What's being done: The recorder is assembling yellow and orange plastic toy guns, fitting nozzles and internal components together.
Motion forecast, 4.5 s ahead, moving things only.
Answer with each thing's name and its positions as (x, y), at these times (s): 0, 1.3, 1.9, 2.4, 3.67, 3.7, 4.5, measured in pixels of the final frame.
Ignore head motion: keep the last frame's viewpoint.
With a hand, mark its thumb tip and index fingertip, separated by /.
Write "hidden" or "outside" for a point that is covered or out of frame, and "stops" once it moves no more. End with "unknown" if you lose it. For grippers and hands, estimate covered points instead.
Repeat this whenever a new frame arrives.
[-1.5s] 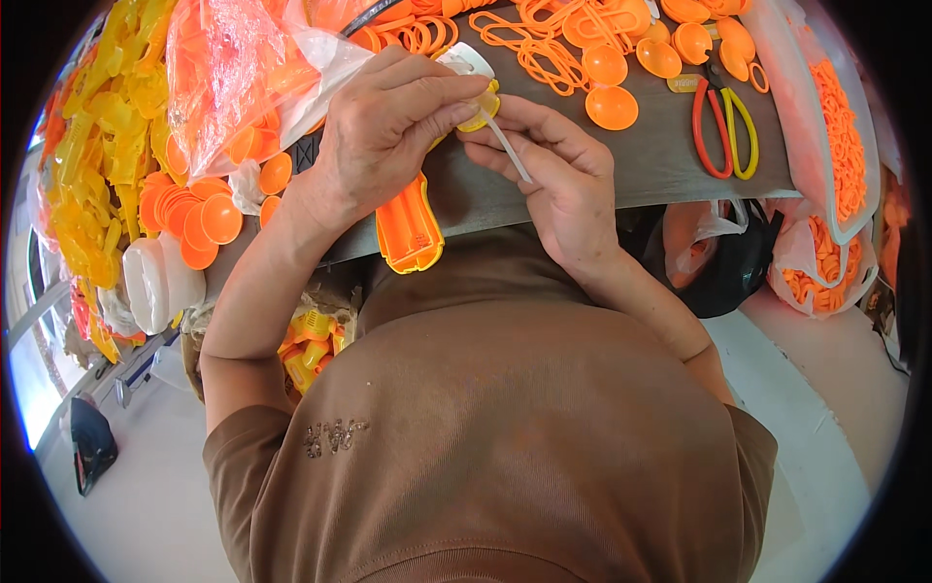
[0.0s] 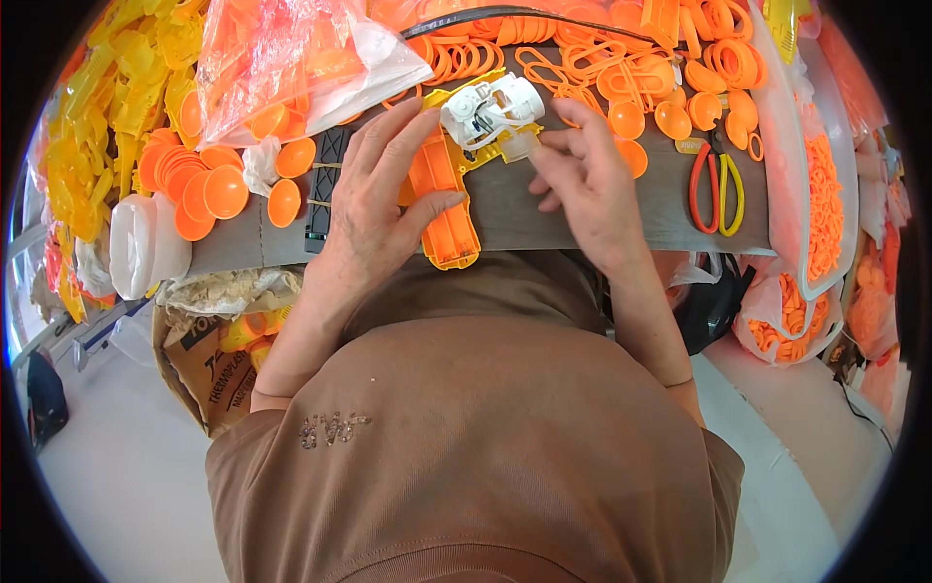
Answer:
white pump mechanism with tube: (491, 112) (494, 103) (492, 103) (480, 102) (505, 99) stops
left hand: (451, 195)/(436, 114) (467, 190)/(441, 106) (463, 189)/(440, 106) (461, 189)/(439, 107) (451, 175)/(443, 95) (449, 177)/(440, 96) (462, 198)/(442, 122)
right hand: (542, 153)/(552, 112) (516, 170)/(498, 134) (495, 195)/(493, 147) (499, 129)/(499, 105) (700, 111)/(705, 85) (766, 131)/(771, 111) (815, 187)/(817, 171)

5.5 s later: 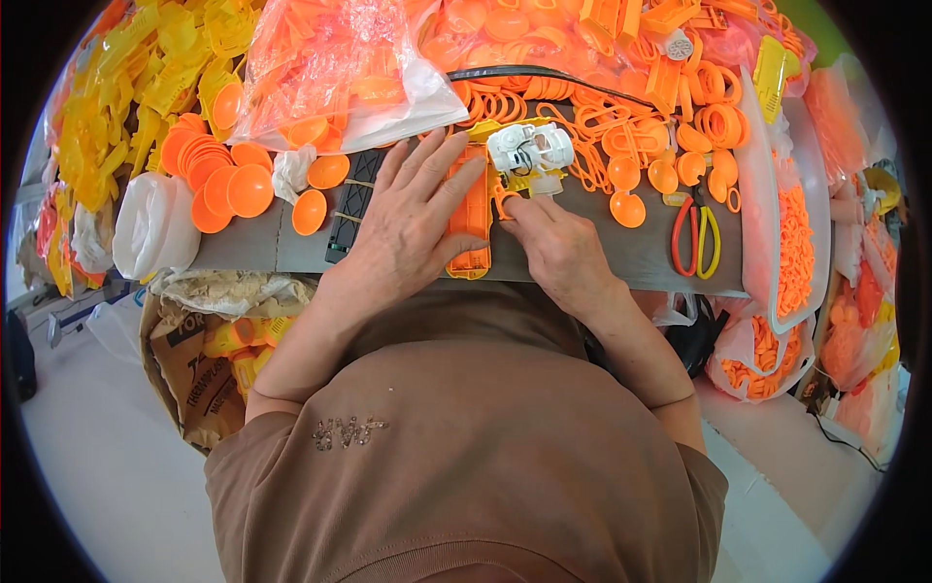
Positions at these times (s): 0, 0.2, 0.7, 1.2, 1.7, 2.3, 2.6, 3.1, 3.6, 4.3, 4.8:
yellow toy gun shell half: (488, 146) (485, 146) (483, 139) (483, 135) (434, 172) (437, 181) (433, 184) (492, 185) (484, 200) (487, 202) (487, 191)
orange battery holder: (470, 216) (469, 216) (468, 209) (465, 203) (467, 201) (473, 207) (470, 212) (462, 220) (447, 227) stops
orange ring trigger: (504, 201) (501, 203) (499, 213) (500, 208) (501, 204) (506, 206) (505, 208) (494, 211) (482, 226) (483, 227) (483, 217)
black battery pack with rubber bands: (354, 204) (354, 204) (354, 204) (354, 204) (363, 194) (391, 86) (427, 89) (429, 126) (397, 138) (396, 133) (403, 131)
left hand: (474, 238)/(477, 159) (474, 241)/(481, 161) (472, 242)/(493, 188) (475, 234)/(490, 185) (367, 226)/(341, 184) (434, 102)/(432, 81) (461, 121)/(446, 86) (462, 162)/(449, 122) (438, 159)/(419, 127) (436, 154)/(403, 121) (455, 165)/(442, 119)
right hand: (512, 228)/(512, 211) (511, 228)/(513, 216) (505, 230)/(514, 221) (511, 228)/(514, 219) (478, 285)/(476, 226) (478, 279)/(470, 240) (477, 282)/(470, 243) stops

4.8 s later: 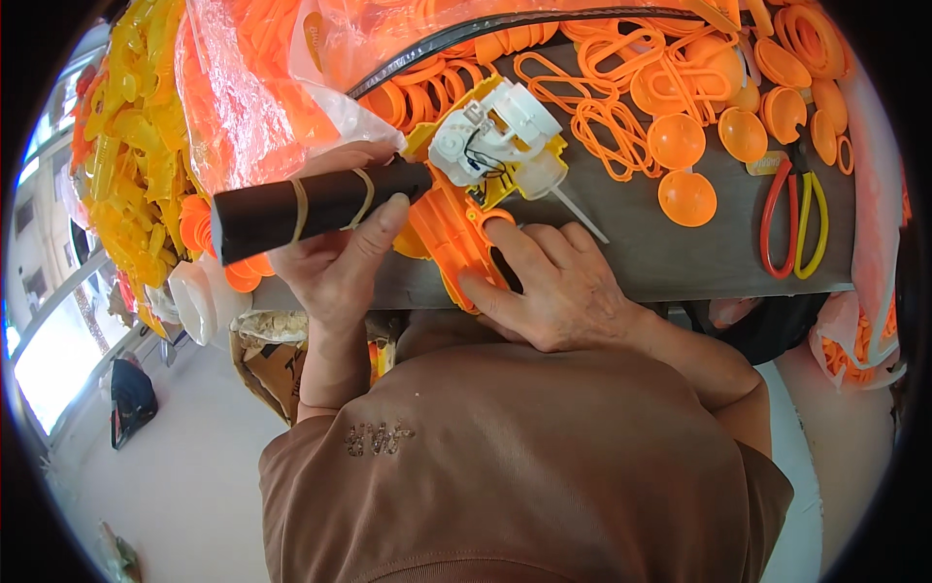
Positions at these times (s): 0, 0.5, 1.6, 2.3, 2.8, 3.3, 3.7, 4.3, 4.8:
yellow toy gun shell half: (492, 189) (491, 189) (485, 188) (474, 187) stops
black battery pack with rubber bands: (320, 206) (317, 206) (310, 202) (301, 214) (314, 231) (299, 210) (298, 206) (306, 223) (352, 267)
left hand: (407, 207)/(366, 157) (398, 204)/(366, 158) (391, 200)/(355, 152) (378, 199)/(330, 152) (380, 207)/(334, 150) (364, 207)/(311, 152) (354, 204)/(302, 147) (381, 215)/(327, 157) (401, 226)/(359, 181)
right hand: (498, 307)/(473, 276) (487, 317)/(464, 263) stops

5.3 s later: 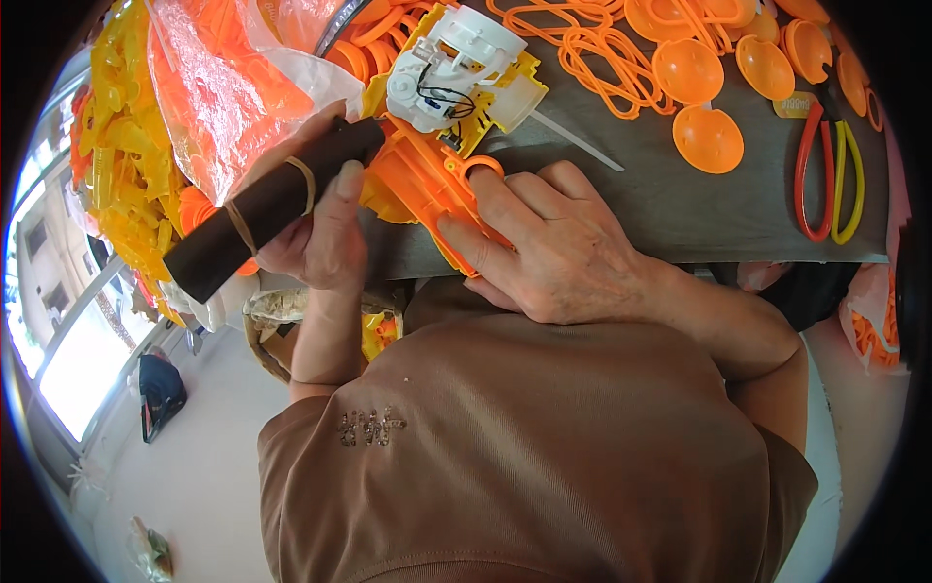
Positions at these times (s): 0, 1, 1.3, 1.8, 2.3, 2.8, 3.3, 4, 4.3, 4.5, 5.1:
yellow toy gun shell half: (467, 134) (484, 139) (481, 134) (481, 132) (481, 131) (480, 130) (478, 130) (397, 159) (382, 172) (382, 172) (389, 177)
white pump mechanism with tube: (453, 69) (453, 69) (453, 69) (453, 69) (453, 69) (453, 69) (453, 69) (453, 69) (453, 69) (453, 69) (479, 65)
orange battery holder: (433, 189) (444, 192) (439, 190) (437, 190) (440, 191) (441, 191) (447, 190) (417, 213) (397, 242) stops
orange ring trigger: (481, 171) (496, 173) (493, 170) (493, 169) (491, 168) (493, 167) (497, 161) (483, 169) (467, 201) stops
black battery pack with rubber bands: (274, 206) (277, 193) (265, 171) (264, 146) (302, 215) (302, 212) (280, 145) (278, 196) (277, 220) (327, 215) (362, 203)
left hand: (369, 176)/(302, 141) (342, 167)/(291, 131) (338, 156)/(307, 113) (304, 145)/(299, 112) (386, 161)/(335, 124) (376, 160)/(327, 129) (351, 146)/(329, 119) (282, 202)/(301, 177) (298, 227)/(306, 198) (359, 231)/(353, 199) (388, 225)/(327, 183)
right hand: (491, 275)/(453, 219) (496, 280)/(458, 221) (497, 276)/(458, 221) (498, 276)/(458, 224) (497, 277)/(456, 223) (496, 276)/(456, 223) (498, 271)/(457, 221) (489, 261)/(458, 213) (515, 220)/(496, 177) (643, 74)/(635, 23) (487, 38)/outside

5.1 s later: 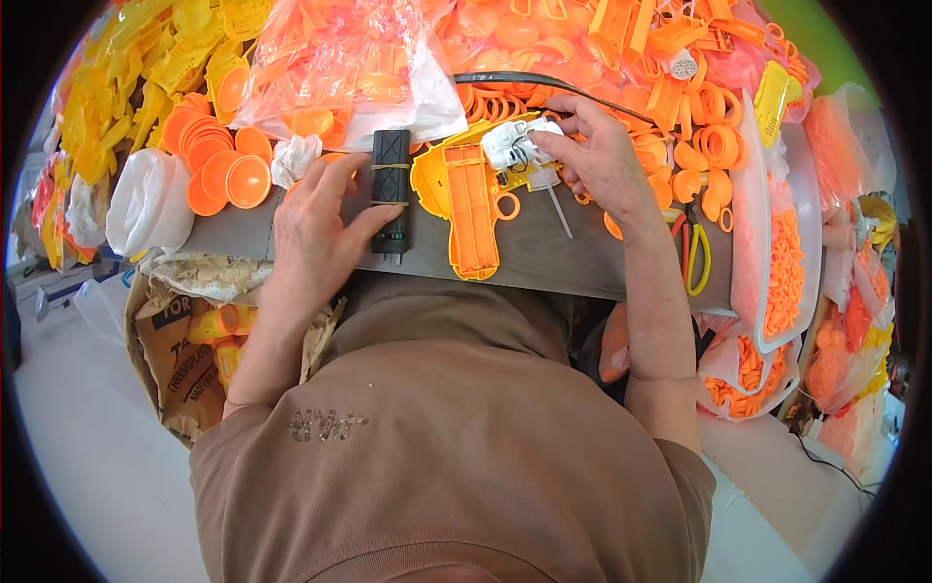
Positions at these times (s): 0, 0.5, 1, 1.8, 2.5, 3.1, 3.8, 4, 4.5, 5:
yellow toy gun shell half: (437, 178) (495, 170) (503, 173) (517, 179) (501, 171) (486, 154) (270, 245) stops
white pump mechanism with tube: (520, 144) (527, 147) (532, 148) (538, 146) (539, 148) (554, 131) (194, 86) (162, 73) (71, 115) hidden
orange battery holder: (470, 208) (473, 205) (474, 206) (474, 209) (471, 212) (468, 217) (194, 261) (187, 209) (112, 257) (32, 247)
left hand: (400, 217)/(369, 162) (485, 244)/(476, 146) unknown
right hand: (539, 132)/(548, 108) (544, 143)/(544, 135) (541, 154)/(543, 148) (550, 132)/(546, 147) (575, 128)/(528, 139) (595, 115)/(551, 132) (436, 73)/(430, 26) (353, 197)/(345, 135) (338, 210)/(337, 181) (574, 190)/(568, 195)

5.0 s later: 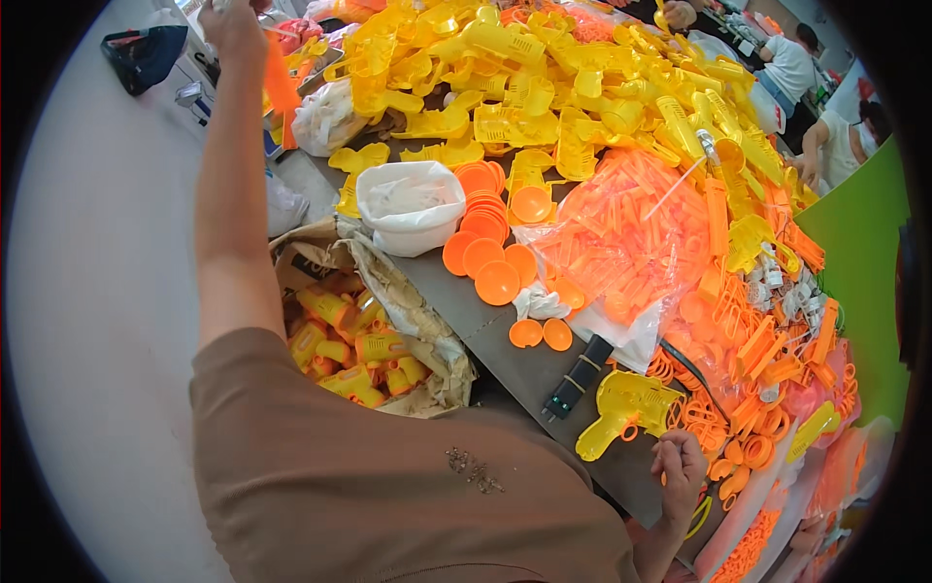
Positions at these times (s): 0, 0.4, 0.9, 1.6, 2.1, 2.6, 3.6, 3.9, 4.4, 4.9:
orange battery holder: (278, 76) (320, 44) hidden hidden hidden hidden hidden hidden hidden hidden
white pump mechanism with tube: (769, 392) (769, 392) (769, 392) (768, 386) (861, 346) (802, 284) (726, 352) (701, 370) (662, 377) (662, 378)
orange battery holder: hidden hidden (783, 369) (783, 369) (831, 380) hidden hidden (743, 374) (710, 410) (705, 415)
left hand: outside (341, 55)/(340, 53) (596, 384)/(615, 367) unknown
right hand: (667, 443)/(661, 444) (665, 444)/(658, 441) (717, 432)/(712, 430) (762, 386)/(779, 382) (879, 369)/(871, 365) (840, 313)/(825, 310) (782, 328)/(770, 320) (669, 409)/(664, 405) (643, 413)/(643, 414) (642, 411)/(646, 415)

